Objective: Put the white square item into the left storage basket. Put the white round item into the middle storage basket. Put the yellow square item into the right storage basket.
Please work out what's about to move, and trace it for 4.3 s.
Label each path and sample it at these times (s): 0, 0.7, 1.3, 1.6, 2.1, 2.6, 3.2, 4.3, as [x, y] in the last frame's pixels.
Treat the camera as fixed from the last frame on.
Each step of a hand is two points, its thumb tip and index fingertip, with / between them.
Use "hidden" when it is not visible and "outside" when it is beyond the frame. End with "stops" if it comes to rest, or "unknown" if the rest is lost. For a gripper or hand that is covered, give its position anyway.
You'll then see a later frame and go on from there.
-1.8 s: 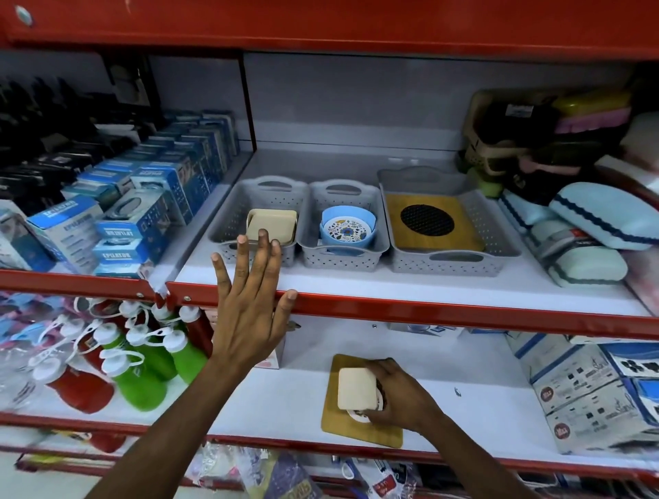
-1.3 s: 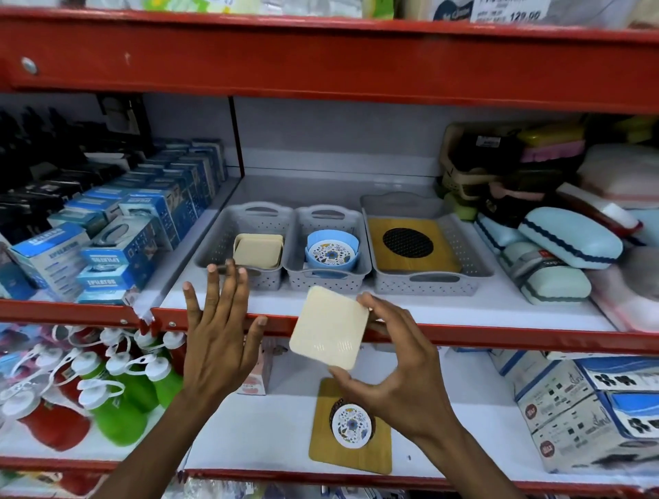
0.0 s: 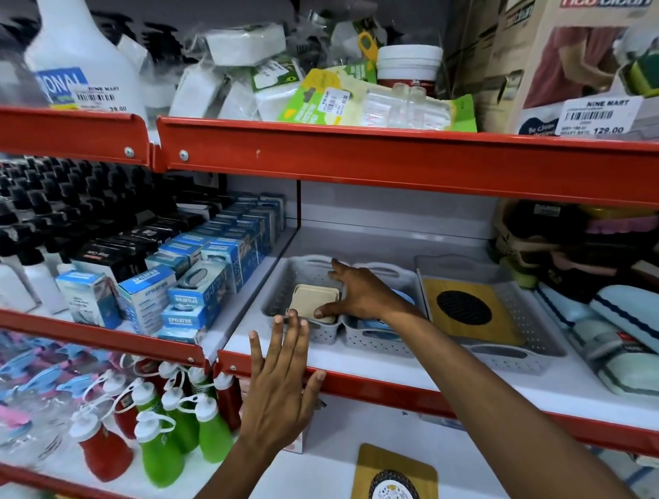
white round patterned coaster: [392, 493] [392, 493] outside [393, 471] [400, 373] [396, 343] [385, 304] [393, 304]
yellow square trivet with black mesh center: [394, 486] [394, 486] [394, 486] [394, 486] [394, 486] [394, 486] [394, 486] outside
left hand: [320, 369]/[304, 322] [319, 368]/[298, 322] [321, 366]/[300, 321] [320, 367]/[298, 321] [319, 368]/[299, 323] [319, 369]/[300, 322] [320, 369]/[301, 323] [374, 496]/[363, 466]
right hand: [315, 314]/[335, 262] [391, 473]/[381, 419] outside/[397, 471] outside/[398, 441] [385, 412]/[424, 345] [376, 371]/[420, 313] [374, 319]/[398, 285] outside/[445, 498]

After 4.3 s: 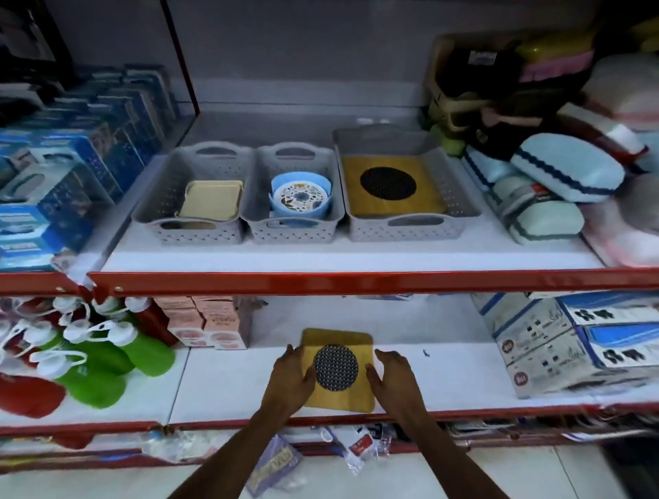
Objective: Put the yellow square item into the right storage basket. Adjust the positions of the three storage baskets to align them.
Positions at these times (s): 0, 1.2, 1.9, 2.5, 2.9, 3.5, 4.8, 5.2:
white square coaster: [211, 200] [211, 200] [211, 200] [211, 200] [211, 200] [211, 200] [191, 193] [172, 187]
yellow square trivet with black mesh center: [336, 368] [323, 250] [354, 201] [408, 156] [399, 158] [396, 172] [385, 174] [385, 174]
left hand: [313, 368]/[303, 347] [239, 262]/[227, 233] [282, 216]/[275, 186] [377, 170]/[380, 155] [370, 176]/[377, 184] [372, 201]/[374, 196] [157, 185]/[192, 193] [151, 190]/[191, 197]
right hand: [370, 365]/[377, 355] [408, 262]/[409, 250] [426, 204]/[432, 179] [448, 160]/[443, 170] [432, 178]/[421, 176] [429, 205]/[424, 202] [241, 197]/[225, 178] [218, 196]/[217, 199]

